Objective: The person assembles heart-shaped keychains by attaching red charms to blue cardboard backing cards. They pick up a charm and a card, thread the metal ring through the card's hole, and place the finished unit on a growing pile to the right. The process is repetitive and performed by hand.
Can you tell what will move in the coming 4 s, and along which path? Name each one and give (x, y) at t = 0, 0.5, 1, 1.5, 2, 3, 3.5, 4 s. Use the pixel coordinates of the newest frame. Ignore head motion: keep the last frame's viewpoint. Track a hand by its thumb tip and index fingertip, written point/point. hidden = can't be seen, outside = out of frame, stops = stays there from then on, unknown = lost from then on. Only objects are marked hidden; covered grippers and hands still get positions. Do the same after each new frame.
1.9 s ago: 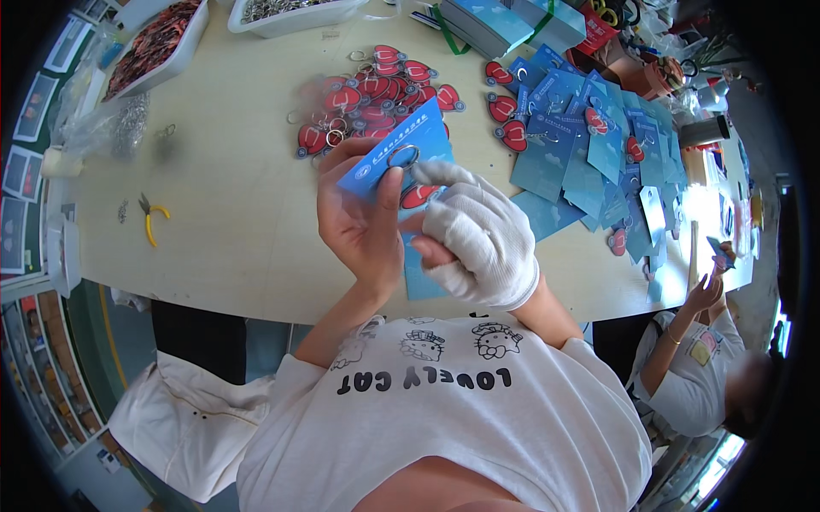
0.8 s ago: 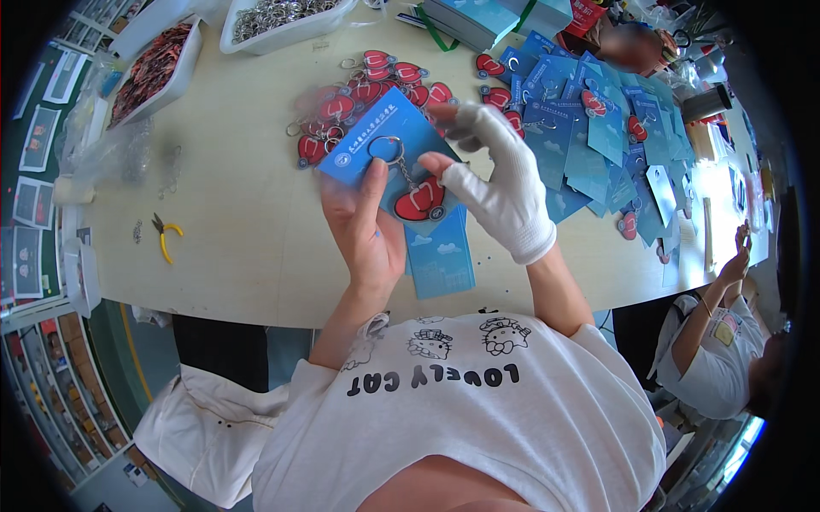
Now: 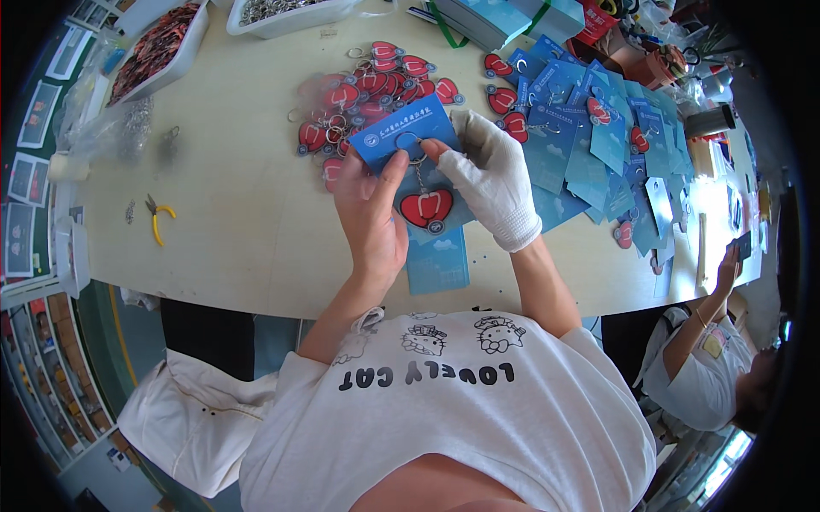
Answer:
blue backing card: (418, 169) (611, 125) (597, 138) (597, 138) (597, 138) (597, 138) hidden hidden
red heart keychain: (427, 207) (579, 109) hidden hidden hidden hidden hidden hidden
blue backing card: (437, 253) (437, 253) (437, 253) (412, 225) (406, 176) (418, 171) (599, 130) (582, 138)
red heart keychain: hidden hidden hidden (379, 116) (406, 196) (421, 210) (591, 104) (572, 100)
left hand: (402, 155)/(389, 131) (322, 150)/(297, 127) (384, 211)/(358, 176) (407, 214)/(384, 188) (392, 156)/(371, 140) (396, 142)/(378, 120) (324, 130)/(297, 115) (388, 167)/(377, 153)
right hand: (437, 154)/(441, 141) (622, 122)/(630, 109) (342, 127)/(341, 115) (433, 98)/(416, 94) (444, 159)/(435, 147) (437, 161)/(424, 127) (619, 116)/(634, 99) (410, 149)/(394, 154)

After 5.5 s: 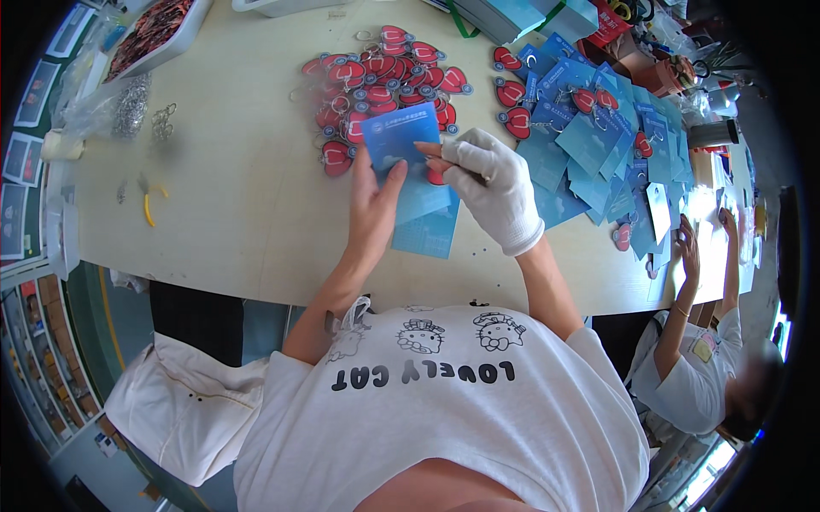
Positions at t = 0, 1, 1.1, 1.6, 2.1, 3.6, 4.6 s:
blue backing card: (407, 160) (439, 140) (436, 141) (439, 149) (626, 130) (631, 154) (631, 154)
red heart keychain: (437, 173) (437, 184) (436, 184) (445, 195) (610, 105) (622, 108) (622, 108)
blue backing card: (428, 228) (428, 228) (428, 228) (428, 228) (428, 228) (428, 228) (422, 137)
red heart keychain: hidden hidden hidden hidden hidden (440, 236) (429, 168)
left hand: (407, 162)/(391, 126) (417, 134)/(422, 117) (415, 132)/(420, 115) (428, 143)/(428, 116) (339, 107)/(320, 112) (420, 215)/(378, 158) (404, 139)/(401, 120)
right hand: (444, 168)/(433, 149) (458, 144)/(457, 114) (455, 145)/(460, 110) (454, 149)/(470, 99) (623, 114)/(648, 97) (442, 204)/(440, 206) (436, 140)/(433, 132)

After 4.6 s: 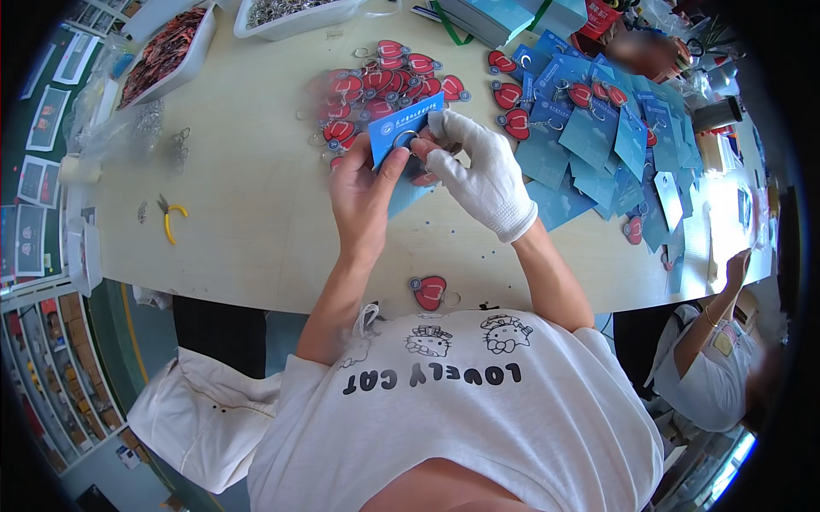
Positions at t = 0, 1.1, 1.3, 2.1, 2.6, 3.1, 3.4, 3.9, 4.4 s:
blue backing card: (410, 147) (413, 144) (441, 148) (595, 45) hidden hidden hidden hidden hidden
red heart keychain: (427, 175) (432, 192) (440, 193) (587, 37) hidden hidden hidden hidden hidden
red heart keychain: (429, 292) (429, 292) (429, 292) (429, 292) (429, 287) (407, 239) (364, 168) (436, 171) (528, 190)
stack of blue backing cards: hidden hidden hidden (485, 2) (475, 4) (488, 10) (443, 194) (470, 224) (470, 224)
left hand: (400, 150)/(397, 132) (396, 143)/(387, 128) (415, 147)/(407, 130) (463, 101)/(458, 75) (439, 291)/(453, 279) (408, 238)/(412, 224) (356, 168)/(345, 140) (424, 174)/(412, 150) (438, 199)/(403, 160)
right hand: (431, 148)/(429, 141) (435, 157)/(446, 151) (460, 154)/(470, 118) (563, 45)/(581, 14) (469, 14)/outside (469, 35)/outside (425, 206)/(478, 137) (463, 162)/(453, 164) (509, 158)/(493, 160)

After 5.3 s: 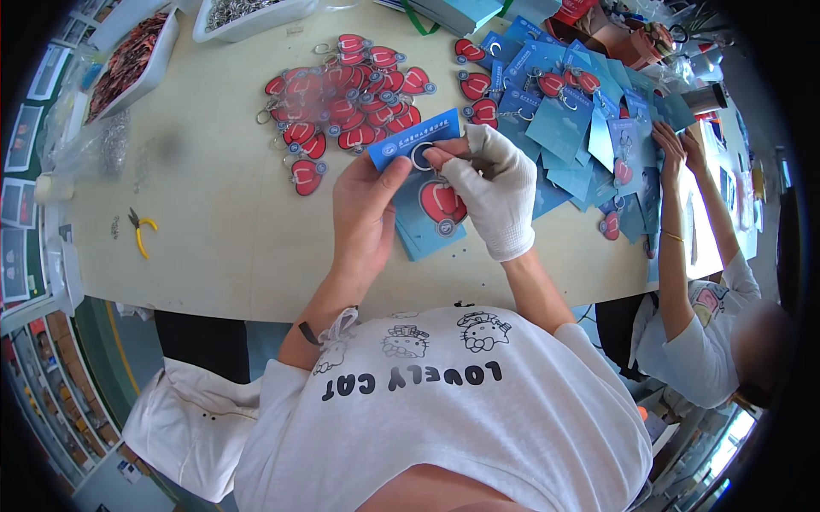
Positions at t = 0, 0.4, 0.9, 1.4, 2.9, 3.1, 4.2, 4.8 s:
red heart keychain: (442, 201) (427, 193) (427, 193) (426, 191) (417, 204) (410, 192) (419, 185) (473, 209)
blue backing card: (425, 173) (421, 160) (419, 159) (424, 158) (420, 169) (408, 159) (409, 144) (475, 181)
left hand: (406, 162)/(395, 144) (405, 155)/(389, 140) (404, 142)/(387, 128) (413, 149)/(395, 135) (401, 141)/(387, 124) (395, 146)/(377, 129) (387, 146)/(366, 129) (447, 156)/(439, 145)
right hand: (446, 159)/(448, 148) (447, 152)/(453, 149) (439, 149)/(447, 108) (438, 146)/(461, 108) (450, 143)/(439, 120) (452, 142)/(461, 98) (442, 157)/(459, 127) (482, 177)/(479, 145)

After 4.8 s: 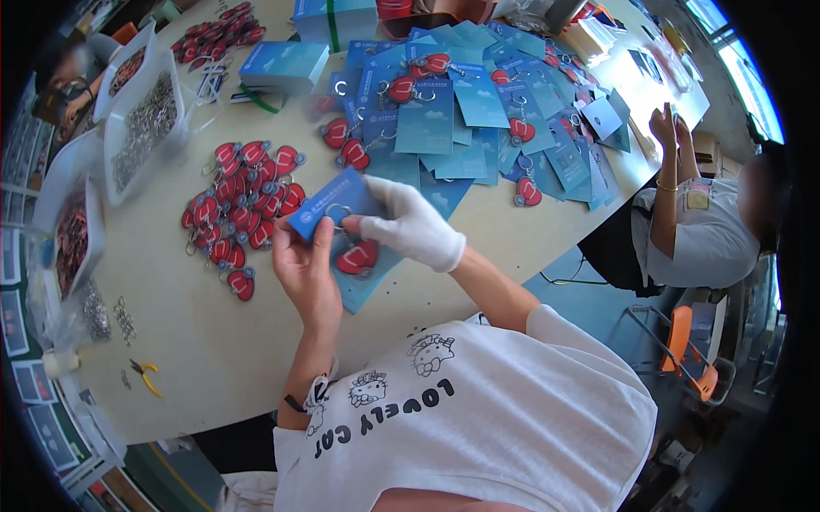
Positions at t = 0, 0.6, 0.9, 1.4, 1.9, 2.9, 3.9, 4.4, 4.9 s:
red heart keychain: (357, 256) (503, 86) hidden hidden hidden hidden hidden hidden hidden
blue backing card: (348, 230) (510, 82) hidden hidden hidden hidden hidden hidden hidden
pile of blue cards with keychains: (448, 128) (448, 128) (457, 103) (442, 107) (455, 104) stops
blue backing card: hidden (324, 258) (324, 258) (324, 258) (324, 258) (324, 258) (286, 214) (281, 215) (289, 226)
red heart keychain: hidden hidden hidden hidden hidden hidden (290, 247) (285, 253) (296, 264)
left hand: (321, 221)/(311, 215) (448, 185)/(434, 112) (478, 138)/(438, 80) (243, 219)/(205, 194) (227, 223)/(199, 203) (310, 261)/(265, 252) (243, 219)/(242, 211) (243, 221)/(228, 213) (244, 225)/(235, 223)
right hand: (361, 219)/(349, 191) (505, 62)/(521, 39) (470, 87)/(472, 60) (390, 147)/(365, 119) (308, 180)/(304, 141) (213, 155)/(215, 150) (289, 185)/(276, 173) (275, 201)/(268, 159) (292, 218)/(261, 172)

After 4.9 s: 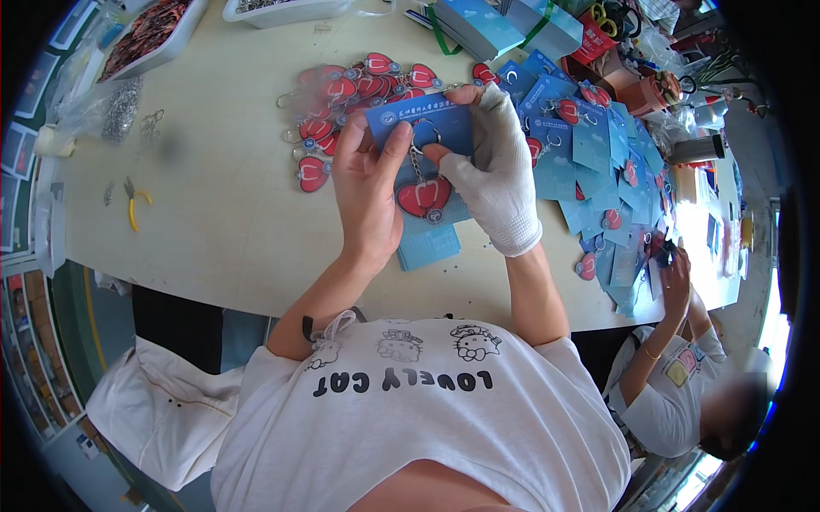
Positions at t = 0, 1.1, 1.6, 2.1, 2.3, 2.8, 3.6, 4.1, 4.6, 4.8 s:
blue backing card: hidden (419, 214) (419, 214) (414, 214) (415, 213) (406, 206) (391, 193) (414, 169) (428, 164) (425, 156)
red heart keychain: hidden hidden (446, 183) (470, 163) (456, 197) (460, 248) (457, 242) (453, 203) (436, 200) (449, 187)
left hand: (404, 125)/(395, 117) (343, 67)/(337, 65) (416, 189)/(427, 165) (400, 200)/(380, 166) (393, 197)/(376, 166) (397, 203)/(375, 163) (373, 174)/(360, 162) (391, 143)/(393, 135) (425, 156)/(419, 139) (421, 154)/(415, 135)
right hand: (447, 155)/(456, 96) (556, 138)/(544, 126) (483, 139)/(461, 136) (480, 154)/(479, 149) (474, 167)/(473, 163) (438, 218)/(432, 220) (438, 219)/(433, 219) (454, 167)/(446, 163) (447, 155)/(444, 157) (454, 147)/(458, 136)

